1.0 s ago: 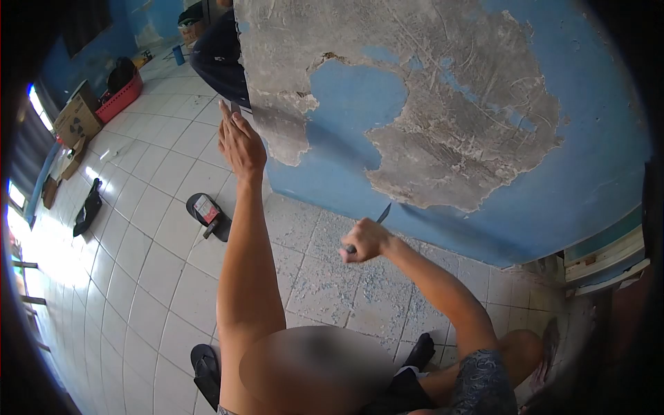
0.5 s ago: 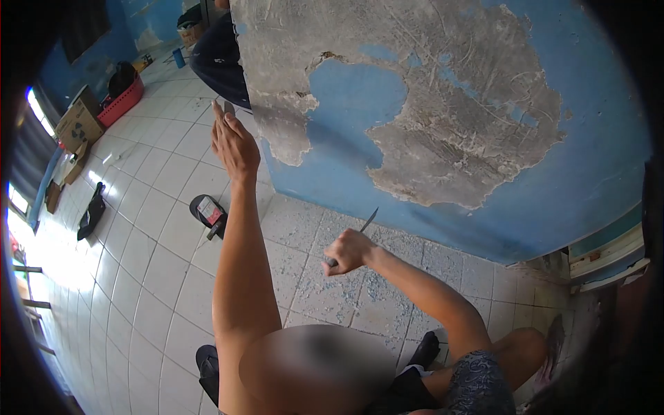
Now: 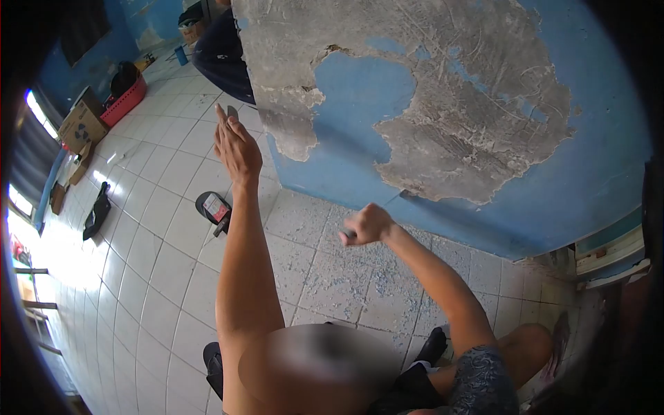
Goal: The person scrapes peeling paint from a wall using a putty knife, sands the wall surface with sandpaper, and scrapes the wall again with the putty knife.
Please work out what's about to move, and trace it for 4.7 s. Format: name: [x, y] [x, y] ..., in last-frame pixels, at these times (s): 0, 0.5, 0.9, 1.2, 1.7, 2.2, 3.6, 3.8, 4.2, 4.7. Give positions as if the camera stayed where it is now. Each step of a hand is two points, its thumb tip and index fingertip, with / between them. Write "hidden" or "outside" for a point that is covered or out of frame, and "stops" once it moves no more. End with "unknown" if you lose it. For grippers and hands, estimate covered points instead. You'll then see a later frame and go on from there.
putty knife: [383, 209] [385, 219] [400, 215] [388, 217] [383, 214] [389, 215] [369, 220] [378, 212] [360, 215] [369, 202]
right hand: [333, 248]/[346, 241] [345, 233]/[358, 232] [358, 233]/[372, 233] [347, 241]/[363, 237] [343, 248]/[360, 242] [350, 244]/[366, 239] [334, 249]/[348, 243] [342, 237]/[358, 232] [320, 243]/[337, 240] [313, 243]/[329, 239]

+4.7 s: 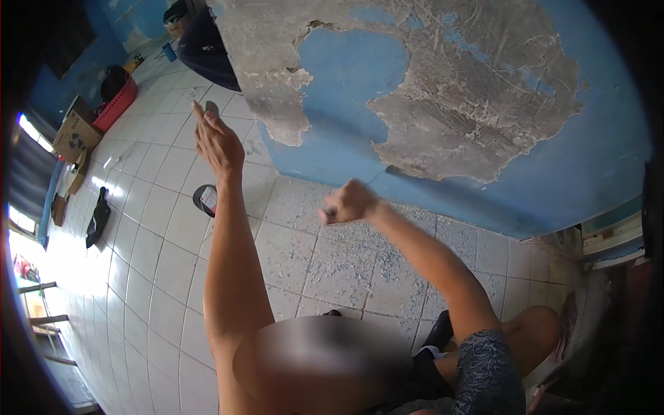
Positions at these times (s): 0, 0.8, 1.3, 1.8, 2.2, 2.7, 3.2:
putty knife: [367, 185] [379, 184] [358, 198] [362, 189] [345, 199] [367, 207] [432, 197]
small grey sandpaper piece: [212, 108] [210, 109] [215, 107] [210, 111] [195, 114] [203, 117] [213, 113]
left hand: [208, 111]/[193, 103] [208, 113]/[195, 105] [215, 112]/[202, 104] [206, 116]/[192, 109] [194, 124]/[180, 116] [197, 121]/[184, 113] [207, 115]/[194, 109]
right hand: [310, 232]/[328, 226] [330, 203]/[347, 202] [320, 225]/[337, 219] [316, 224]/[336, 218] [305, 237]/[323, 230] [331, 239]/[346, 233] [379, 247]/[394, 240]

